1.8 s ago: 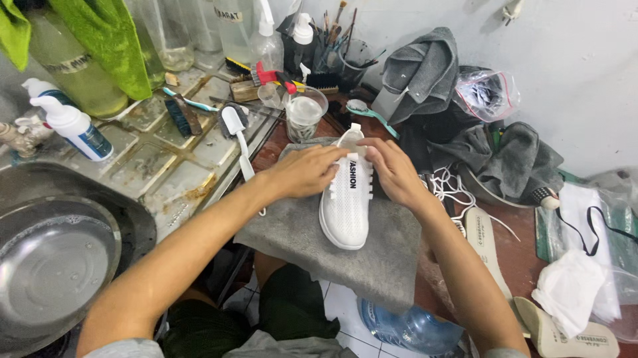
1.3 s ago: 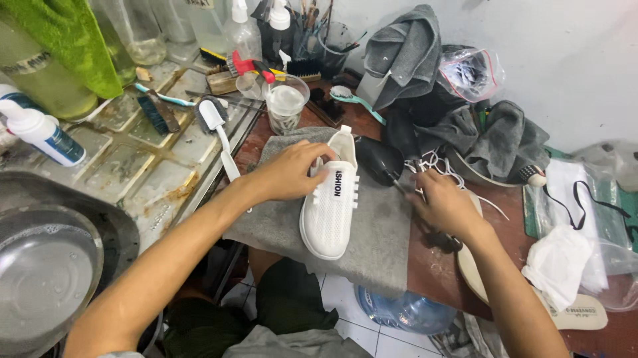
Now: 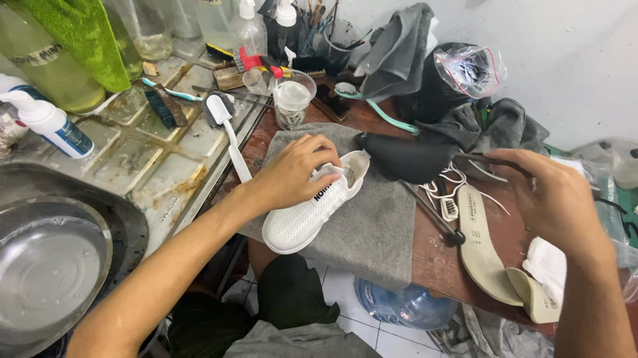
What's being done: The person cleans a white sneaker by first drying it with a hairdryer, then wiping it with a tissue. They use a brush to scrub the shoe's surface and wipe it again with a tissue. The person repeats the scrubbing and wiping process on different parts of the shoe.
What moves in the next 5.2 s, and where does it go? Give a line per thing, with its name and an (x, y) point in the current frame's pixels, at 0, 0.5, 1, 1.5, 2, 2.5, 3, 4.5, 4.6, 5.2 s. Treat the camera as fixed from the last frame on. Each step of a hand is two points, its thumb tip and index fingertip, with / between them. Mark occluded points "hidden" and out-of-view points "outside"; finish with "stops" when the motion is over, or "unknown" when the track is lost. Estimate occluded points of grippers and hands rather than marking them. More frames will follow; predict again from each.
white knit sneaker: (314, 204) (314, 201) (314, 201) (314, 201) (317, 198) (319, 194) (295, 206) (317, 185) (315, 186) (306, 187)
black shoe tree with spring rod: (411, 189) (411, 189) (411, 189) (411, 189) (411, 189) (411, 189) (411, 189) (411, 189) (403, 160) (411, 122)
black shoe tree with spring rod: (419, 159) (410, 159) (428, 148) stops
gray microfiber cloth: (397, 52) (397, 52) (356, 75) (408, 42) stops
gray microfiber cloth: (508, 127) (508, 127) (508, 127) (508, 127) (529, 132) (610, 100) (344, 195) (510, 127) stops
left hand: (338, 177)/(338, 172) (330, 137)/(334, 130) (315, 145)/(322, 137) (321, 158)/(331, 155) (340, 165)/(342, 165) (340, 161)/(339, 160) (309, 173)/(314, 168) (295, 162)/(326, 172) (294, 164)/(326, 176) (282, 165)/(318, 172)
right hand: (507, 171)/(489, 156) (444, 171)/(444, 161) (374, 55)/(374, 60) (511, 35)/(518, 30) (558, 119)/(563, 129) outside/(629, 110) (328, 187)/(331, 160) (457, 179)/(457, 181) (425, 203)/(432, 193) (497, 165)/(494, 154)

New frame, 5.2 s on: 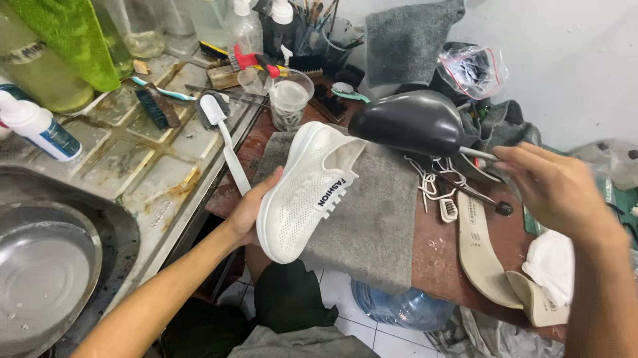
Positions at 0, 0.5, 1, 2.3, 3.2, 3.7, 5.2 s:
white knit sneaker: (305, 191) (311, 196) (313, 163) (329, 171) (318, 185) (317, 194) (308, 184)
black shoe tree with spring rod: (419, 127) (382, 191) (410, 172) (422, 170) (381, 193) (372, 208) (356, 195)
left hand: (281, 169)/(317, 175) (294, 187)/(313, 168) (293, 163)/(296, 128) (310, 181)/(294, 123) (289, 147)/(301, 121) (284, 166)/(298, 141) (258, 143)/(283, 119)
right hand: (501, 168)/(498, 158) (473, 192)/(453, 174) (480, 141)/(499, 112) (354, 210)/(361, 162) (403, 143)/(383, 142) (392, 197)/(384, 194) (366, 162)/(357, 154)

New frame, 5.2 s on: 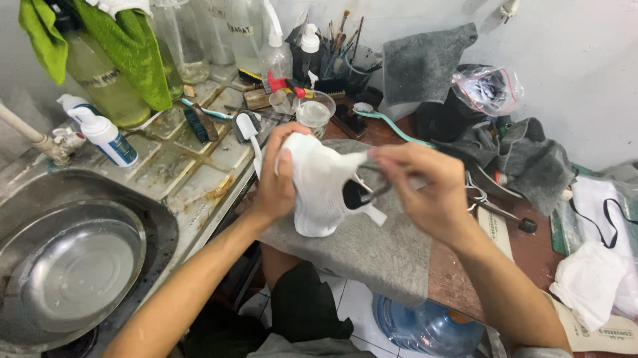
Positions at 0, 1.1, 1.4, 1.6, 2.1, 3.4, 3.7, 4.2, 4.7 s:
white knit sneaker: (324, 184) (375, 199) (374, 198) (374, 191) (377, 185) (354, 195) stops
black shoe tree with spring rod: (363, 191) (362, 172) (363, 172) (361, 155) (370, 143) (374, 150) stops
wooden block brush with brown bristles: (256, 98) (256, 98) (256, 98) (256, 98) (256, 98) (256, 98) (257, 101) (226, 70) (106, 167)
left hand: (282, 148)/(305, 130) (346, 171)/(359, 168) (353, 170)/(361, 170) (347, 147)/(355, 151) (370, 127)/(384, 131) (263, 131)/(278, 133) (258, 102)/(250, 90) (224, 79)/(214, 62) (113, 159)/(78, 136)
right hand: (374, 165)/(366, 157) (437, 196)/(420, 194) (445, 197)/(420, 193) (449, 199)/(422, 191) (419, 209)/(414, 196) (396, 216)/(392, 211) (397, 216)/(393, 212) stops

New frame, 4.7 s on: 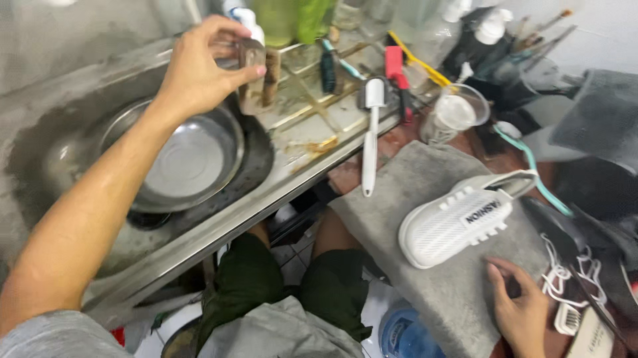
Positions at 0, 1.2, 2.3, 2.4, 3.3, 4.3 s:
wooden block brush with brown bristles: (257, 78) (211, 89) (396, 137) (392, 144) (390, 149) (378, 167)
white long-handled sponge brush: (372, 134) (372, 134) (372, 134) (389, 111) (379, 126) (379, 126)
left hand: (266, 72)/(249, 36) (217, 104)/(214, 72) (374, 163)/(402, 120) (364, 148)/(393, 111) (373, 147)/(378, 125) (434, 198)/(449, 192)
right hand: (492, 269)/(489, 260) (487, 272)/(483, 265) (489, 273)/(489, 264) (490, 272)/(491, 265) (489, 271)/(488, 265) (500, 268)/(517, 257)

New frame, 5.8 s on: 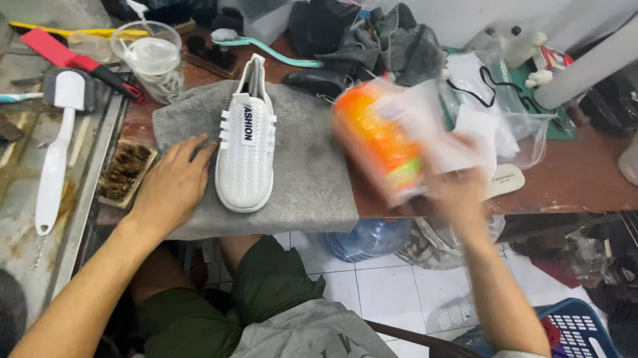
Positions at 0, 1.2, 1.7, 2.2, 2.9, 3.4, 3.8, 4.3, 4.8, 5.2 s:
orange tissue pack: (389, 139) (369, 155) (369, 155) (369, 155) (388, 147) (399, 149) stops
beige insole: hidden (415, 150) (459, 155) (495, 159) (489, 152) stops
white tissue sheet: hidden hidden hidden hidden hidden (437, 134) (493, 95) (283, 224) (252, 174) (251, 150)
left hand: (207, 166)/(214, 148) (206, 170)/(215, 142) (206, 163)/(215, 141) (202, 168)/(213, 141) (208, 167)/(213, 149) (206, 168)/(212, 146) (203, 141)/(201, 108) (279, 206)/(288, 182) (228, 159)/(198, 126) (245, 194)/(215, 150)
right hand: (417, 166)/(458, 136) (453, 202)/(438, 173) unknown

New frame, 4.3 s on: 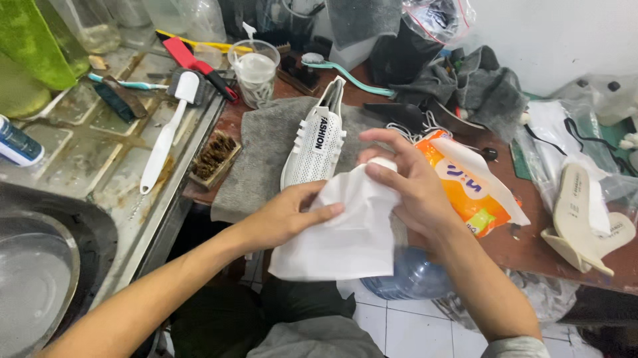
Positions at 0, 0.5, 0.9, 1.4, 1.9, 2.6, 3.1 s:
white tissue sheet: (341, 227) (321, 177) (325, 156) (331, 153) (317, 194) (311, 190) (311, 188)
left hand: (342, 208)/(352, 190) (308, 158)/(284, 129) (313, 193)/(297, 149) (300, 174)/(299, 169) (287, 174)/(286, 165) (280, 164)/(279, 155) (278, 165)/(278, 156)
right hand: (369, 167)/(364, 133) (351, 178)/(361, 120) (355, 158)/(359, 134) (364, 163)/(363, 157) (351, 176)/(352, 173) (351, 172)/(351, 170) (353, 167)/(355, 166)

